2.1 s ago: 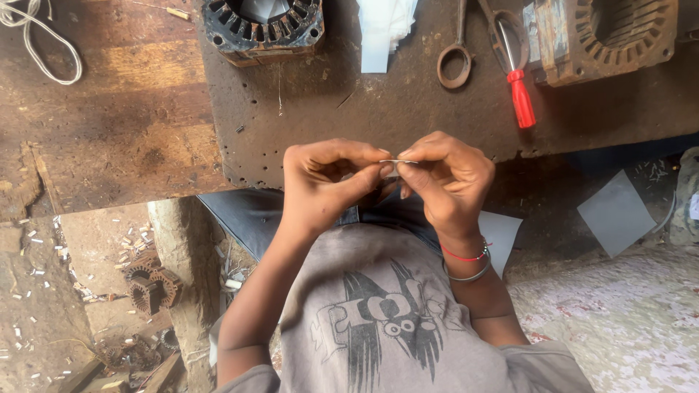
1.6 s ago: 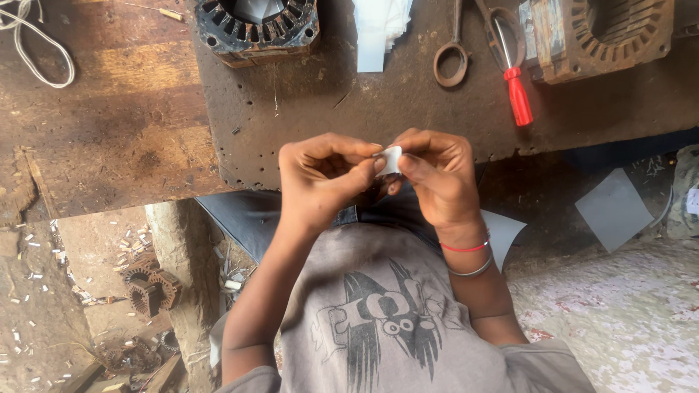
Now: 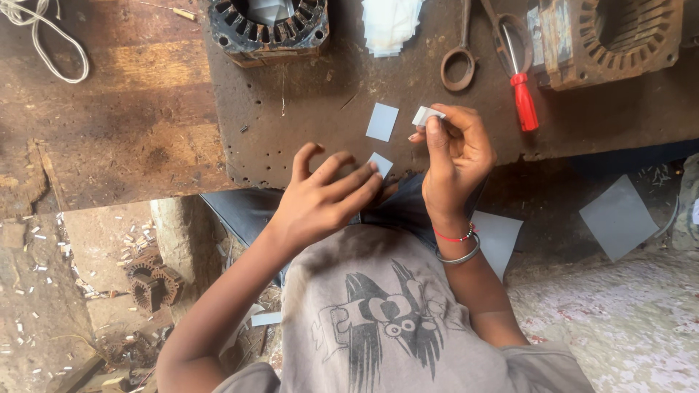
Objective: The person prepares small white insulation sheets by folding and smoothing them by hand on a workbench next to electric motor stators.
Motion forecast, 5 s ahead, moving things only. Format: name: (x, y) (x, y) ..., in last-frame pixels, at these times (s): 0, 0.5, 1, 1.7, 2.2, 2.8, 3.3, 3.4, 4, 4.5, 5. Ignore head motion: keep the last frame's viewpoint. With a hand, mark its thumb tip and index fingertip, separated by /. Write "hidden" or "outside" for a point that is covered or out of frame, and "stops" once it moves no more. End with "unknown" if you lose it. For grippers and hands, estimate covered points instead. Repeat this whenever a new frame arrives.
folded white insulation template: (427, 117) (402, 145) (400, 158) (400, 172) (397, 164) (397, 147) (445, 112) (445, 113) (404, 162) stops
small white insulation sheet: (380, 165) (390, 151) (392, 160) (389, 174) (384, 164) (386, 148) hidden hidden hidden hidden hidden
small white insulation sheet: (382, 121) (382, 121) (382, 121) (382, 121) (382, 121) (382, 121) (382, 121) (382, 121) (385, 164) (395, 161) (395, 166)
left hand: (366, 194)/(375, 171) (381, 161)/(379, 143) (379, 163)/(378, 147) (378, 181)/(381, 164) (374, 166)/(371, 159) (380, 157)/(377, 141) unknown
right hand: (433, 120)/(434, 111) (401, 150)/(406, 131) (405, 154)/(403, 145) (402, 164)/(405, 163) (412, 157)/(394, 157) (399, 150)/(393, 140) (453, 109)/(455, 100) (452, 113)/(455, 103) (423, 152)/(422, 149) (409, 161)/(411, 149) (404, 163)/(410, 146)

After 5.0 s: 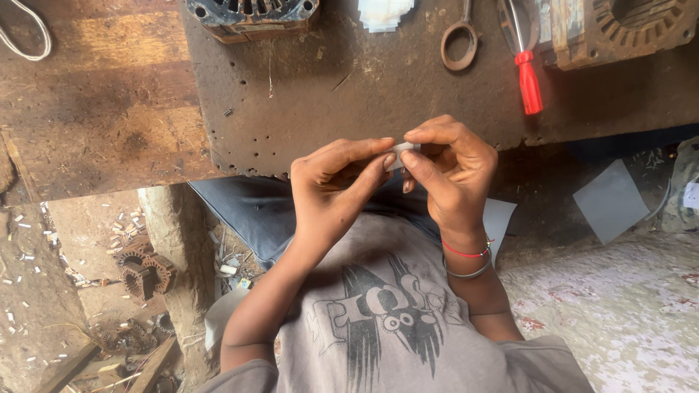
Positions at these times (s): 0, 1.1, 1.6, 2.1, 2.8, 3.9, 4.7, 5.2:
folded white insulation template: (408, 152) (399, 166) (396, 132) (422, 109) (428, 110) (406, 157) (406, 167) (400, 153)
small white insulation sheet: (396, 157) (390, 166) (381, 139) hidden hidden hidden hidden hidden
small white insulation sheet: hidden hidden hidden hidden (377, 150) (393, 160) (392, 168) (387, 154)
left hand: (386, 160)/(387, 143) (374, 171)/(371, 159) (359, 140)/(357, 119) unknown
right hand: (406, 152)/(413, 135) (408, 166)/(396, 164) (398, 134)/(396, 125) (426, 111)/(426, 101) (433, 113)/(435, 104) (405, 157)/(405, 150) (417, 160)/(398, 162) (396, 159)/(395, 143)

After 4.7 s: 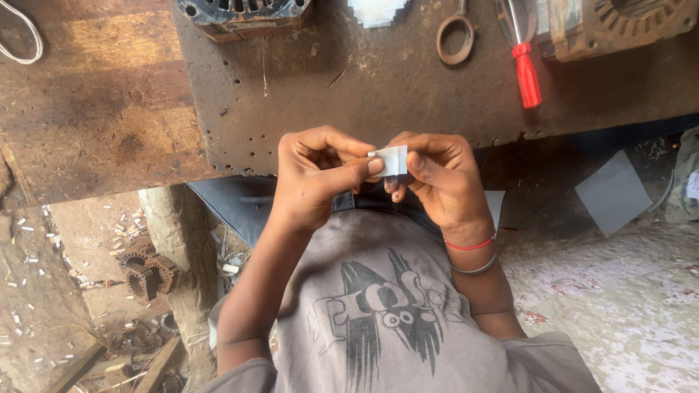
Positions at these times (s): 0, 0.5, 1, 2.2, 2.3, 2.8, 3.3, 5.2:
folded white insulation template: (401, 160) (395, 146) (411, 101) (397, 136) (393, 140) (396, 149) (404, 155) (417, 100)
small white insulation sheet: (387, 162) (382, 147) hidden hidden hidden hidden hidden hidden
small white insulation sheet: hidden hidden hidden (382, 141) (379, 143) (386, 152) (390, 159) hidden
left hand: (373, 164)/(368, 154) (366, 151)/(362, 130) unknown
right hand: (412, 153)/(393, 156) (391, 153)/(389, 136) (414, 102)/(415, 91) (396, 143)/(411, 120) (396, 149)/(400, 132) (400, 150)/(404, 136) (405, 153)/(406, 148) (422, 103)/(425, 92)

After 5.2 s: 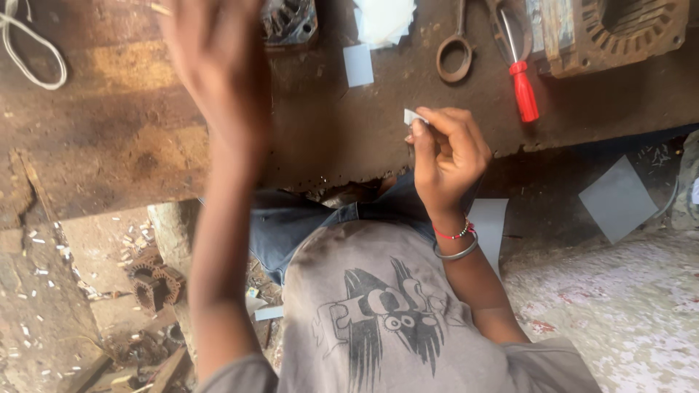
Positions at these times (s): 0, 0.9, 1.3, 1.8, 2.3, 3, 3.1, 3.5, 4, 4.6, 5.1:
folded white insulation template: (414, 117) (398, 168) (410, 159) (405, 171) (407, 182) (414, 184) (409, 183) (407, 163) (435, 103) (437, 107) (394, 166)
small white insulation sheet: (358, 66) (388, 170) (393, 164) (398, 175) (400, 185) (401, 185) (400, 184) (395, 164) hidden hidden hidden
small white insulation sheet: hidden hidden hidden hidden hidden hidden hidden hidden hidden (371, 115) (383, 165)
left hand: (226, 22)/outside (371, 177)/(378, 161) (386, 174)/(384, 150) (384, 177)/(387, 159) (382, 187)/(388, 166) (380, 187)/(382, 172) (380, 186)/(383, 173) (378, 171)/(378, 146) (264, 29)/(278, 2) (393, 171)/(376, 128) (361, 171)/(364, 156)
right hand: (418, 120)/(421, 110) (403, 171)/(404, 166) (406, 167)/(418, 149) (411, 169)/(412, 160) (417, 175)/(418, 169) (426, 177)/(407, 175) (418, 185)/(408, 182) (404, 162)/(405, 152) (438, 99)/(440, 89) (441, 110)/(442, 103) (397, 169)/(404, 164)

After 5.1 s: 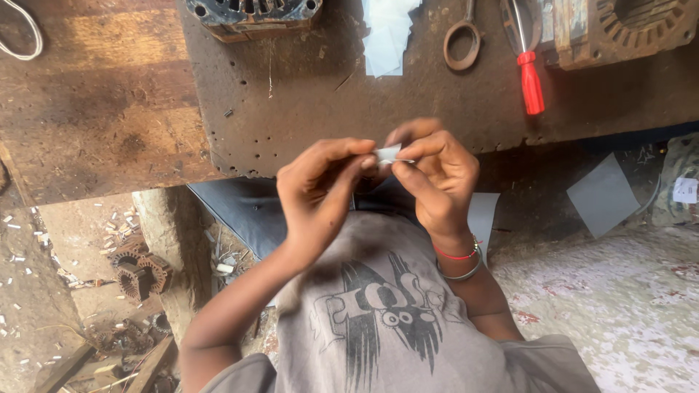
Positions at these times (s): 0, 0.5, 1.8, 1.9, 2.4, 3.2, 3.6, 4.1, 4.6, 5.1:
folded white insulation template: (398, 156) (405, 160) (409, 174) (406, 173) (419, 121) (447, 97) (439, 112) (406, 162) (405, 165) (408, 172)
small white insulation sheet: (387, 154) (394, 164) (396, 174) (395, 175) (381, 122) hidden hidden hidden hidden hidden
small white insulation sheet: hidden hidden hidden hidden hidden hidden (373, 156) (393, 165) (394, 168) (396, 177)
left hand: (364, 160)/(367, 145) (378, 169)/(383, 150) (374, 178)/(376, 162) (375, 178)/(378, 164) (351, 135)/(357, 122) (381, 113)/(384, 69) (370, 183)/(376, 164) (383, 169)/(384, 151) (385, 169)/(382, 153) (380, 188)/(385, 168)
right hand: (401, 158)/(408, 154) (405, 163)/(410, 149) (420, 175)/(401, 165) (409, 179)/(402, 170) (424, 124)/(427, 117) (447, 90)/(450, 80) (440, 103)/(444, 107) (404, 168)/(406, 153) (409, 165)/(409, 155) (409, 171)/(410, 169)

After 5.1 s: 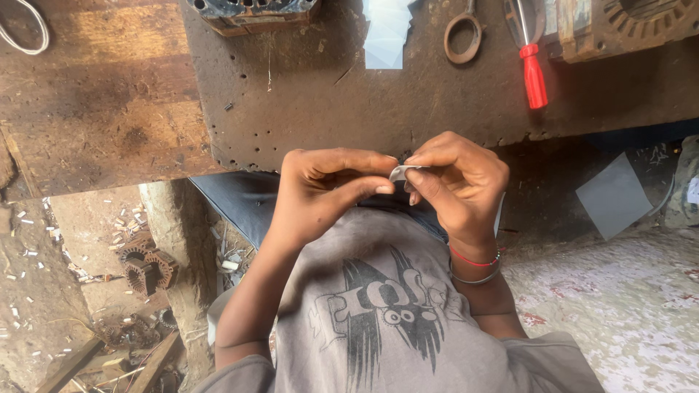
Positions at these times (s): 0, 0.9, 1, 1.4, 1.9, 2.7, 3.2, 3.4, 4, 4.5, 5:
folded white insulation template: (412, 169) (401, 148) (402, 148) (423, 108) (442, 84) (452, 87) (407, 143) (407, 148) (411, 150) (410, 157) (413, 165)
small white insulation sheet: (399, 174) (390, 152) (389, 150) (408, 110) hidden hidden hidden hidden hidden hidden hidden
small white insulation sheet: (383, 55) (383, 55) (383, 55) (383, 55) (383, 55) (374, 156) (392, 155) (388, 152) (400, 155) (397, 160) (402, 168)
left hand: (383, 185)/(388, 164) (375, 162)/(372, 147) (376, 159)/(375, 139) (395, 124)/(396, 102) outside (363, 176)/(374, 159) (386, 155)/(391, 137) (386, 159)/(390, 141) (383, 162)/(387, 144) (381, 166)/(386, 138) (378, 171)/(380, 157)
right hand: (413, 168)/(413, 166) (405, 158)/(398, 146) (406, 150)/(402, 138) (420, 110)/(417, 104) (447, 83)/(449, 75) (458, 89)/(464, 82) (403, 153)/(415, 129) (412, 153)/(413, 138) (411, 153)/(414, 137) (414, 157)/(415, 149) (411, 167)/(406, 158)

